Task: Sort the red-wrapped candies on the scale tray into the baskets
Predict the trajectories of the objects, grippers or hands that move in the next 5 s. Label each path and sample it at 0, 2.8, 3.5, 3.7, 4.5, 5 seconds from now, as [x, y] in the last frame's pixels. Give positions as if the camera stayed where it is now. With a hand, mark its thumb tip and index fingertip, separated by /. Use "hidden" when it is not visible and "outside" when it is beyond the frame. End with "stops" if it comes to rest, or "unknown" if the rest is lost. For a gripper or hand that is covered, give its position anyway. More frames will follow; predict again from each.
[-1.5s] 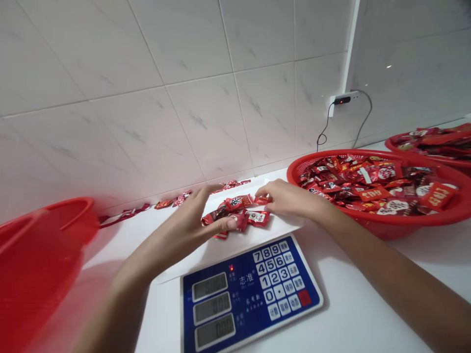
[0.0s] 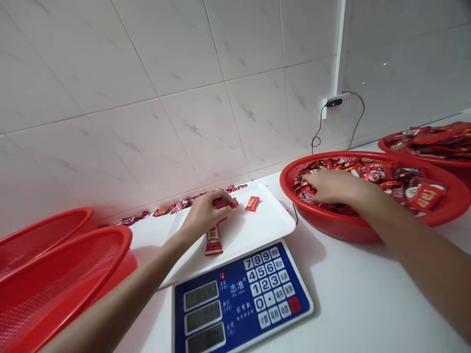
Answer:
bunch of red-wrapped candies: [224, 203] hidden [78, 284] stops
small red candy: hidden [219, 205] [205, 232] stops
red candy with large black character: hidden [237, 180] [234, 197] [228, 202] [225, 232] [225, 232]
small dark red candy: hidden hidden hidden hidden [251, 179] [229, 198]
handful of dark red candies: [308, 191] [266, 202] [265, 213] [264, 216] [272, 199] [261, 213]
right hand: [312, 195]/[304, 186] [230, 198]/[233, 173] [233, 212]/[235, 193] [229, 218]/[234, 206] [240, 190]/[236, 186] [220, 194]/[214, 201]

